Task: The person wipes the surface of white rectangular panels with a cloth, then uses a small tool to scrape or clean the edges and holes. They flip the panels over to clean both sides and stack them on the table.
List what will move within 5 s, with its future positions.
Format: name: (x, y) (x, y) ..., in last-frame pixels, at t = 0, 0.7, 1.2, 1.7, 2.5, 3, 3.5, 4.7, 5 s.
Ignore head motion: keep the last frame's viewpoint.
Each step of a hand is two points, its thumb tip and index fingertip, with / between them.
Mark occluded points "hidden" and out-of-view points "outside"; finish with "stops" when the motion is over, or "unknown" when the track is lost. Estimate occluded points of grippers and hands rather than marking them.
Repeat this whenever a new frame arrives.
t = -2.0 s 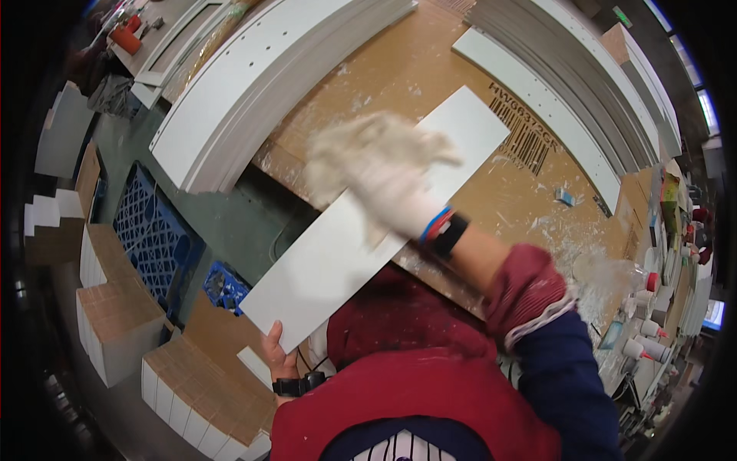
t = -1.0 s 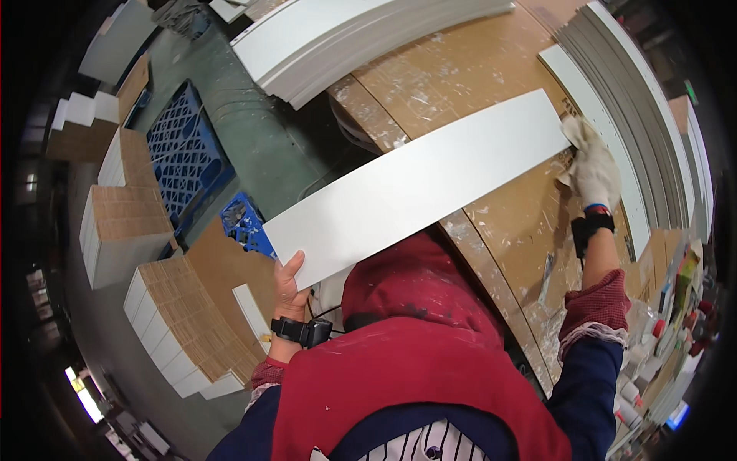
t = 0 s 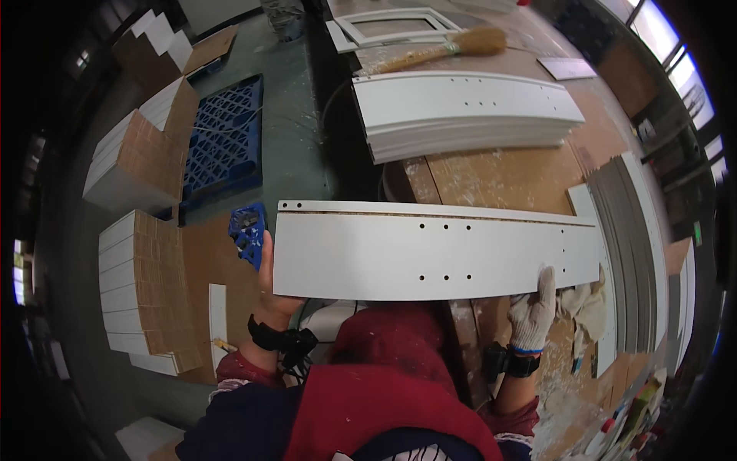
white drilled panel: (438, 251) (461, 94) (461, 103) stops
white drilled panel: (606, 282) (606, 282) (606, 282) (595, 265) (521, 245) (492, 243) (480, 267) (476, 280) (473, 271)
beige cloth: (583, 309) (583, 309) (583, 309) (583, 309) (583, 309) (514, 318) (416, 285) (565, 265) (494, 274)
left hand: (264, 237)/(301, 222) (306, 101)/(328, 105) (339, 88)/(329, 101) (562, 196)/(560, 186) (390, 211)/(387, 206) (383, 248)/(383, 233) (355, 279)/(360, 268) (375, 292)/(375, 277) (388, 279)/(394, 274)
right hand: (550, 270)/(541, 256) (507, 107)/(504, 114) (566, 199)/(559, 209) (607, 346)/(606, 363) (583, 264)/(595, 270) (503, 302)/(515, 286) (411, 292)/(411, 273) (585, 257)/(586, 250) (512, 261)/(514, 234)

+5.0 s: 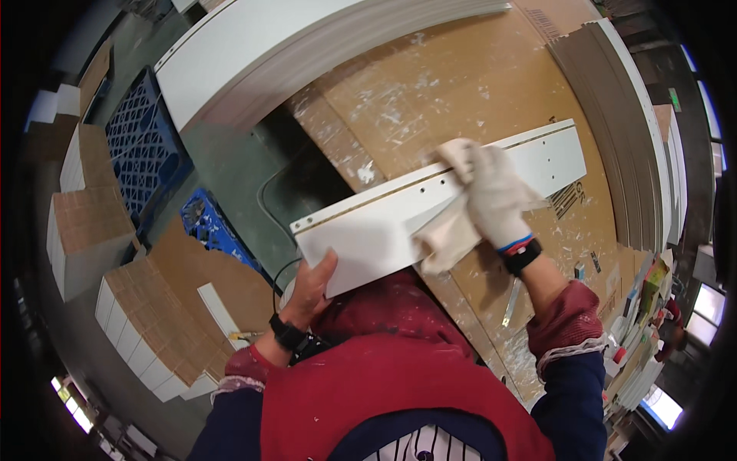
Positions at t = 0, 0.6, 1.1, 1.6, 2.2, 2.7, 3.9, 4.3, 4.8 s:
white drilled panel: (432, 207) (409, 227) (432, 210) (417, 217) (427, 211) (436, 205) (467, 183) (442, 186) (416, 188)
beige cloth: (458, 207) (455, 194) (383, 232) (336, 253) (429, 189) (329, 274) (405, 260) (480, 227) (547, 158)
left hand: (331, 251)/(339, 234) (315, 223)/(360, 210) (332, 225)/(372, 216) (368, 256)/(378, 224) (373, 262)/(382, 226) (373, 261)/(380, 231) (348, 239)/(361, 223) (322, 255)/(333, 232) (294, 281)/(301, 257)
right hand: (481, 177)/(474, 143) (487, 162)/(482, 140) (420, 177)/(411, 152) (360, 193)/(344, 174) (456, 148)/(444, 126) (362, 244)/(334, 222) (416, 240)/(409, 222) (493, 206)/(489, 186) (566, 153)/(569, 148)

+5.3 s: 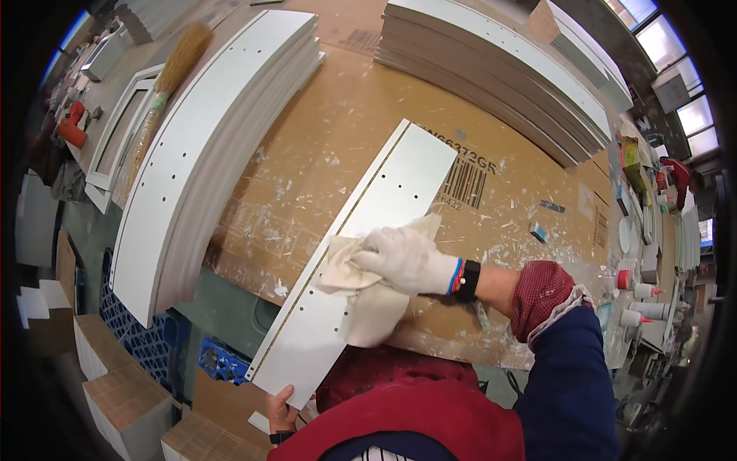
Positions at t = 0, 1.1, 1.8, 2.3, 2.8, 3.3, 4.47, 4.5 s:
white drilled panel: (340, 259) (345, 263) (327, 261) (324, 267) (327, 272) (328, 275) (320, 275) (321, 275)
beige cloth: (366, 280) (449, 112) (485, 136) stops
small blue sanding block: (538, 233) (538, 233) (538, 233) (525, 221) (464, 173) (458, 169) (510, 206) (510, 206)
left hand: (290, 388)/(288, 365) (293, 386)/(290, 365) (270, 389)/(276, 377) (261, 387)/(265, 376) (260, 385)/(263, 373) (260, 387)/(263, 374) (264, 388)/(274, 377) (266, 387)/(275, 376)
right hand: (380, 254)/(366, 247) (462, 120)/(471, 110) (515, 264)/(524, 249) (525, 228)/(534, 219) (469, 176)/(467, 164) (462, 171)/(457, 162) (487, 271)/(497, 254) (483, 285)/(492, 269)

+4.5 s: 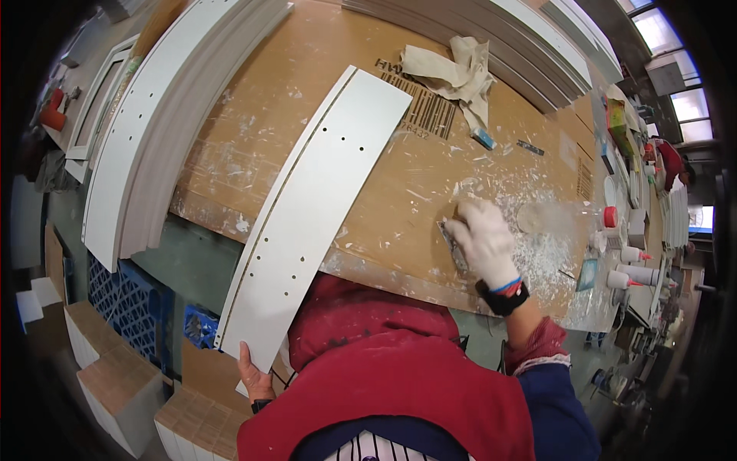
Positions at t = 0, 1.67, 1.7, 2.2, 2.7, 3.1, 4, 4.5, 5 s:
small blue sanding block: (484, 138) (484, 138) (484, 138) (484, 138) (484, 138) (484, 138) (426, 109) (431, 108) (508, 233)
flat metal scraper blade: (451, 245) (408, 107) (406, 110) (413, 96) (427, 106) (451, 177) stops
left hand: (239, 342)/(249, 330) (235, 348)/(234, 338) (234, 348)/(234, 338) (234, 344)/(232, 334) (231, 347)/(230, 336) (223, 345)/(224, 335) unknown
right hand: (458, 221)/(468, 205) (419, 107)/(424, 105) (416, 110)/(420, 107) (421, 98)/(425, 97) (434, 113)/(439, 117) (486, 151)/(495, 140) (431, 113)/(431, 107) (432, 112)/(437, 106) (506, 238)/(504, 231)

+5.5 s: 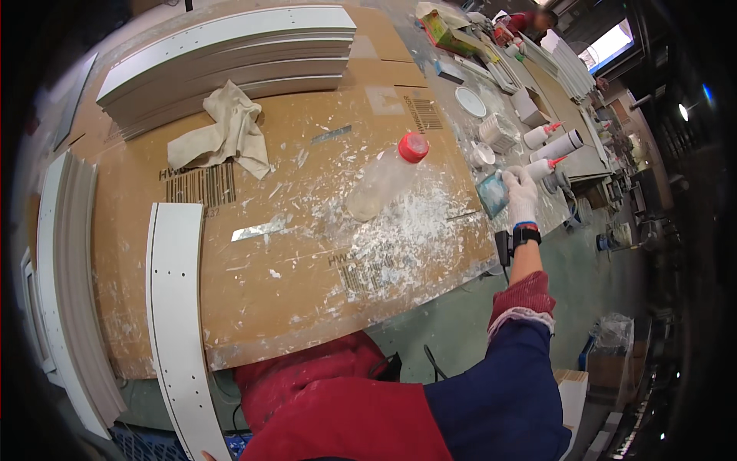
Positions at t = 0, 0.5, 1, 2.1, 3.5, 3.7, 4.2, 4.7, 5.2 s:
white drilled panel: hidden hidden hidden hidden (216, 325) (215, 329) (197, 357) (194, 393) (194, 405)
small blue sanding block: (502, 176) (481, 153) (485, 151) hidden (184, 197) (187, 196) (154, 243) outside (172, 452)
right hand: (505, 173)/(504, 172) (487, 151)/(486, 148) (489, 150)/(490, 145) (514, 182)/(513, 179) (201, 185)/(199, 174) (201, 180)/(200, 170) (168, 216)/(160, 208) (179, 450)/(175, 453) (188, 458)/outside

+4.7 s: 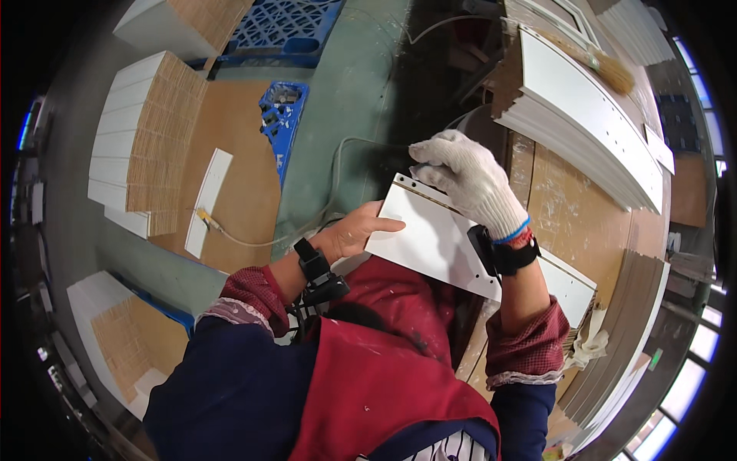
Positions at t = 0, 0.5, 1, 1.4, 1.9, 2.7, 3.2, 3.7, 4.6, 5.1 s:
white drilled panel: (478, 259) (481, 260) (487, 260) (491, 261) (502, 265) (505, 264) (483, 260) (594, 118) (603, 116) (603, 116)
small blue sanding block: (417, 168) (476, 211) (523, 250) (527, 312) hidden hidden (534, 293) (545, 362) (503, 398) (461, 444)
left hand: (403, 226)/(416, 208) (400, 233)/(417, 215) (405, 220)/(423, 215) (400, 227)/(419, 212) (399, 233)/(418, 213) (401, 231)/(420, 216) (384, 232)/(412, 213) (473, 49)/(491, 48) (606, 220)/(597, 220) (653, 254)/(651, 234)
right hand: (430, 172)/(424, 153) (401, 160)/(394, 148) (527, 258)/(530, 238) (527, 317)/(537, 303) (446, 217)/(450, 205) (453, 216)/(454, 203) (531, 307)/(550, 292) (542, 373)/(556, 359) (501, 408)/(507, 400) (454, 446)/(458, 449)

